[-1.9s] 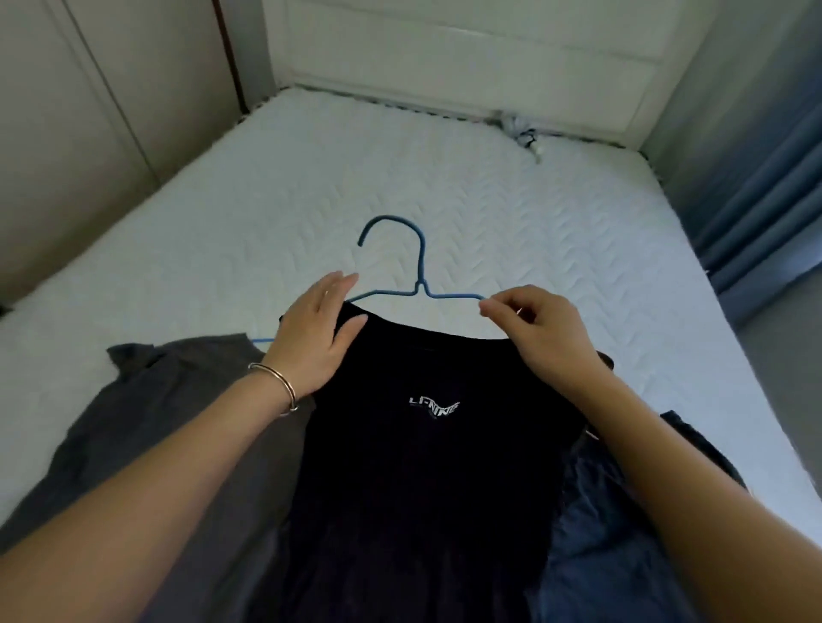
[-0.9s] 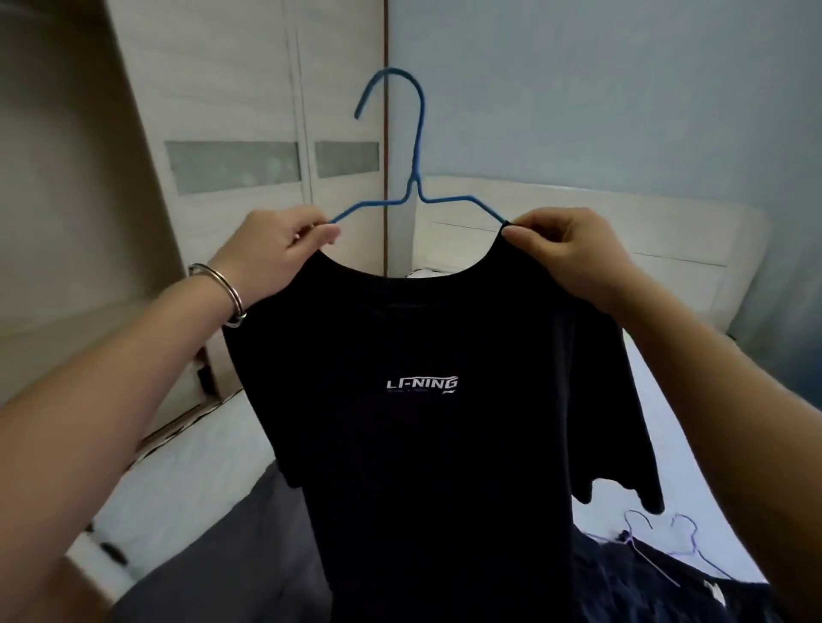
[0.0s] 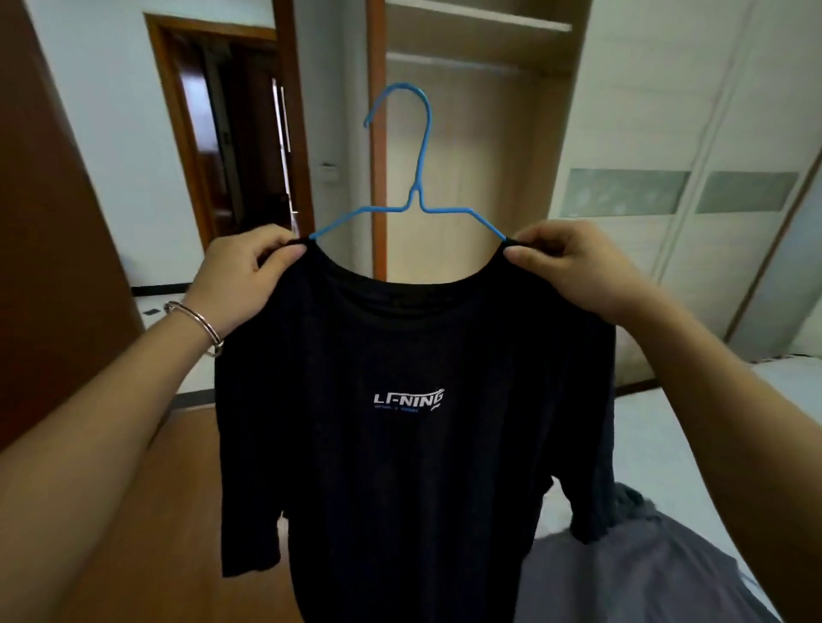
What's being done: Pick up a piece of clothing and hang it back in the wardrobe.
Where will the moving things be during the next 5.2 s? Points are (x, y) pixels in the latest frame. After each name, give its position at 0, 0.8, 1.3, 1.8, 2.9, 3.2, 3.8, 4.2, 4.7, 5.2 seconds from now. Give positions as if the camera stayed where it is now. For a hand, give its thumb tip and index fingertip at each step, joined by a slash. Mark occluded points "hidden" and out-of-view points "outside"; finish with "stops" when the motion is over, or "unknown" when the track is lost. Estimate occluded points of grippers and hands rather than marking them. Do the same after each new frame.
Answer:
black Li-Ning T-shirt on a blue hanger: (411, 475) (306, 346) (321, 296) (352, 261) (437, 231) (446, 222) (474, 172) (446, 151) (405, 148) (400, 164)
left hand: (299, 240)/(305, 238) (296, 282)/(298, 267) (337, 249)/(353, 247) (360, 156)/(367, 164) (466, 137)/(462, 149) (469, 128)/(465, 139) (466, 113)/(465, 106) (436, 123)/(435, 118) (407, 115)/(410, 113) (420, 131)/(407, 127)
right hand: (503, 251)/(498, 254) (310, 196)/(303, 206) (326, 190)/(326, 198) (372, 171)/(371, 175) (484, 159)/(491, 159) (476, 157)/(474, 161) (482, 125)/(479, 129) (447, 96)/(447, 101) (410, 95)/(409, 96) (408, 104)/(405, 105)

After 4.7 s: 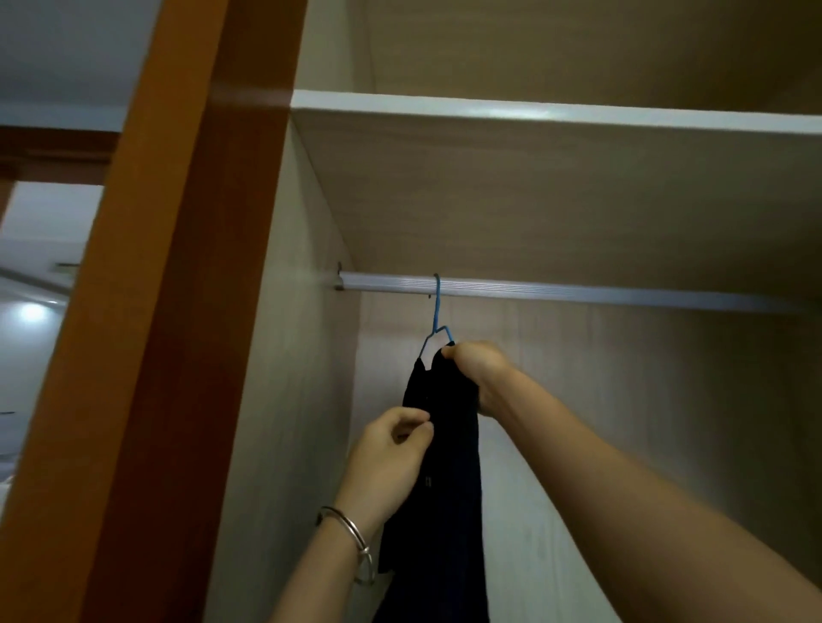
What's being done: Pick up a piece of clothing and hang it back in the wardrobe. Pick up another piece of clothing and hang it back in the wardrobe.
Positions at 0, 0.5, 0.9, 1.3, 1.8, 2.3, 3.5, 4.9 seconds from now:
black Li-Ning T-shirt on a blue hanger: (443, 501) (420, 564) (375, 547) (366, 543) (363, 588) outside hidden hidden
left hand: (427, 418)/(434, 412) (459, 498)/(421, 461) (375, 526)/(382, 473) (365, 536)/(384, 505) (354, 609)/(359, 567) unknown
right hand: (445, 359)/(438, 362) (431, 383)/(424, 386) (400, 369)/(399, 379) (366, 366)/(371, 378) (415, 450)/(405, 461) outside unknown

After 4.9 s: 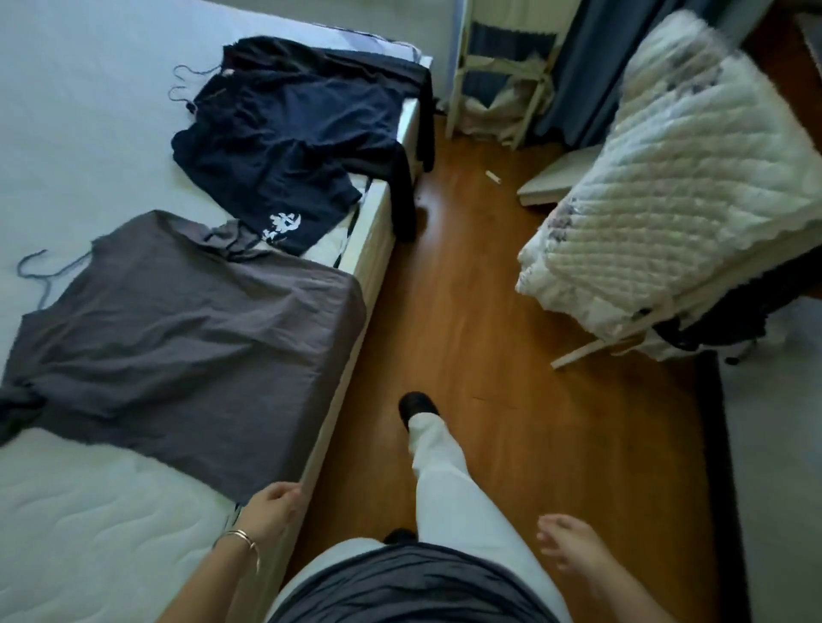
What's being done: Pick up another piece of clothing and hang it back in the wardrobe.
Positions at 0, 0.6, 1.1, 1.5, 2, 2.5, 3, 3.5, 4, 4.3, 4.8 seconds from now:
gray cat-print T-shirt on a blue hanger: (193, 347) (193, 347) (193, 347) (193, 347) (192, 333) (164, 319) (57, 242) outside outside outside hidden
left hand: (296, 496)/(300, 494) (256, 415)/(265, 412) (178, 412)/(186, 410) (124, 366)/(108, 376) (135, 365)/(122, 379) (131, 378)/(112, 384) outside unknown
right hand: (541, 521)/(536, 523) (411, 254)/(406, 256) (288, 265)/(289, 263) (174, 260)/(178, 267) (73, 268)/(59, 259) (20, 238)/(27, 242) outside outside unknown

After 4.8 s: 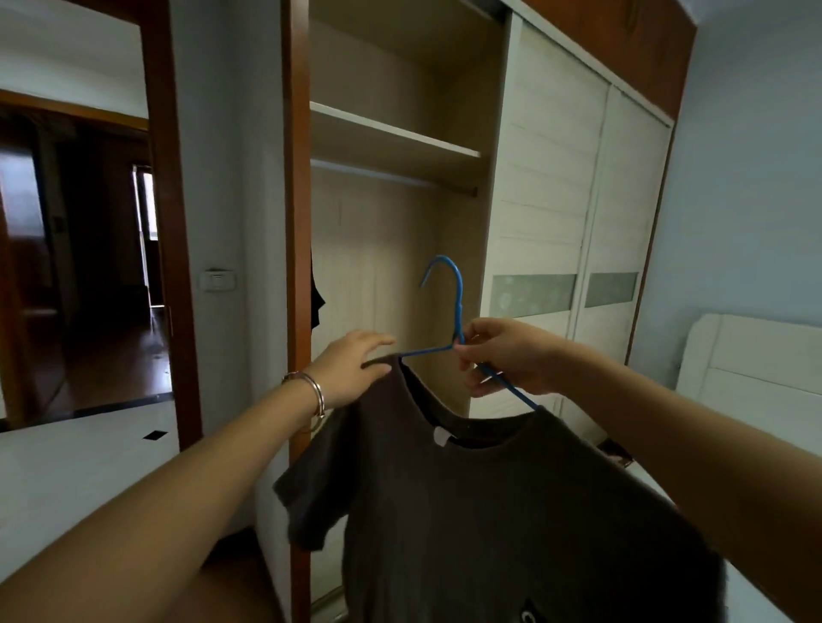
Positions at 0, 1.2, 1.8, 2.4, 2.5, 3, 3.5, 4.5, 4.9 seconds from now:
gray cat-print T-shirt on a blue hanger: (488, 546) (296, 422) (343, 398) (419, 371) (420, 364) (428, 331) (439, 290) (330, 252) (321, 261)
left hand: (391, 361)/(396, 336) (283, 276)/(283, 287) (351, 265)/(354, 272) (431, 246)/(437, 244) (434, 244)/(441, 242) (431, 232)/(435, 229) (433, 219)/(439, 227) (333, 182)/(340, 184) (321, 191)/(326, 194)
right hand: (454, 349)/(453, 354) (286, 262)/(283, 271) (402, 282)/(402, 293) (468, 268)/(481, 272) (467, 264)/(479, 268) (446, 248)/(446, 255) (439, 235)/(442, 243) (350, 201)/(351, 200) (337, 206)/(334, 203)

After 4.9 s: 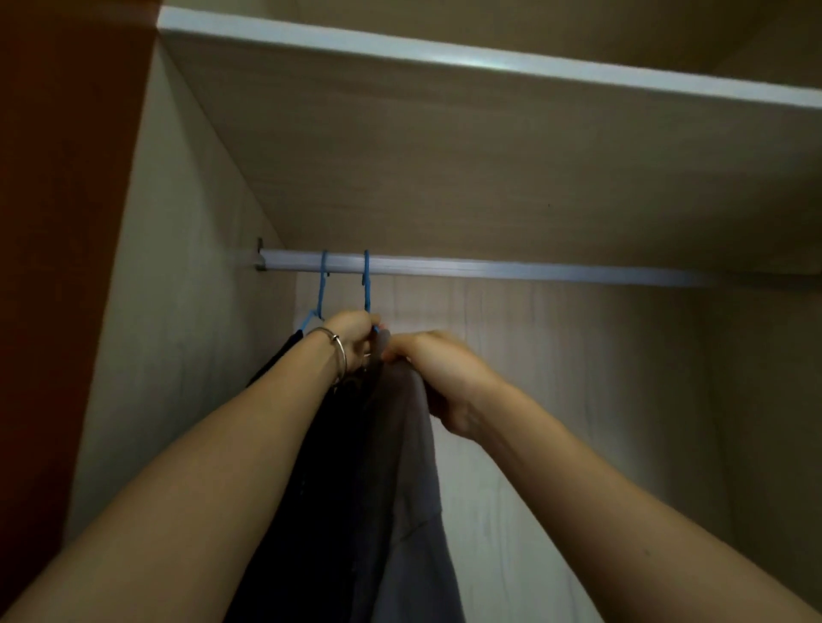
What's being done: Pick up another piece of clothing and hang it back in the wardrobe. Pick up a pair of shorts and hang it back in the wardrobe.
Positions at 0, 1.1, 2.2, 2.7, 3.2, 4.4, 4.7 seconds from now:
gray cat-print T-shirt on a blue hanger: (398, 507) outside outside outside hidden hidden hidden
left hand: (375, 326)/(379, 329) (355, 391)/(332, 411) unknown
right hand: (380, 361)/(369, 354) (338, 360)/(345, 365) unknown

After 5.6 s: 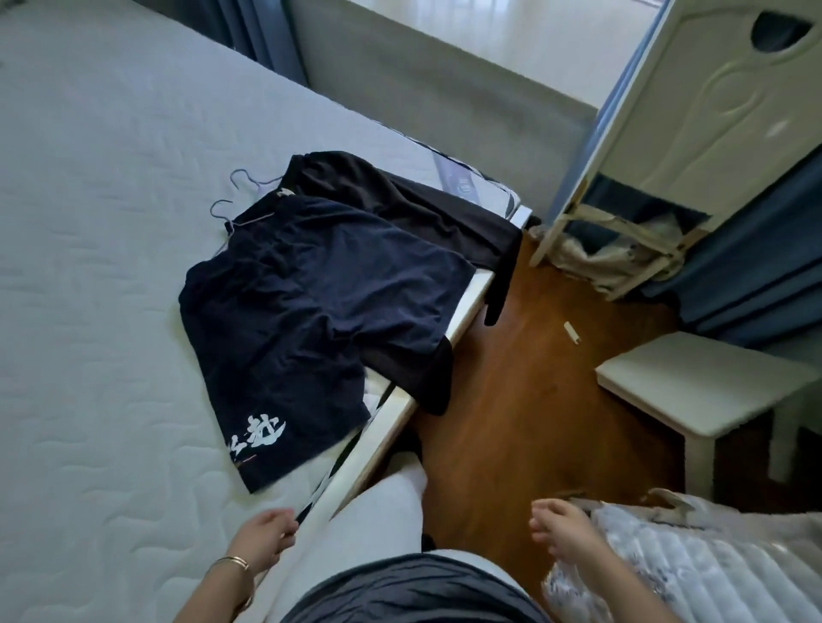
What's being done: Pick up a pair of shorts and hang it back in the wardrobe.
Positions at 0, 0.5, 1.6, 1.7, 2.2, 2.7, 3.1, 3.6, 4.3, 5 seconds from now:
navy shorts with white print on a purple hanger: (315, 308) (315, 308) (315, 308) (313, 300) (299, 286) (268, 201) (175, 71) (165, 235) outside hidden
left hand: (289, 516)/(296, 519) (298, 385)/(305, 388) (309, 298)/(276, 301) (310, 298)/(277, 303) (303, 313)/(288, 312) (70, 135)/(23, 118) outside unknown
right hand: (537, 510)/(531, 511) (507, 336)/(501, 341) (283, 204)/(277, 205) (268, 210)/(260, 207) (237, 191)/(241, 197) (146, 70)/(144, 83) outside unknown

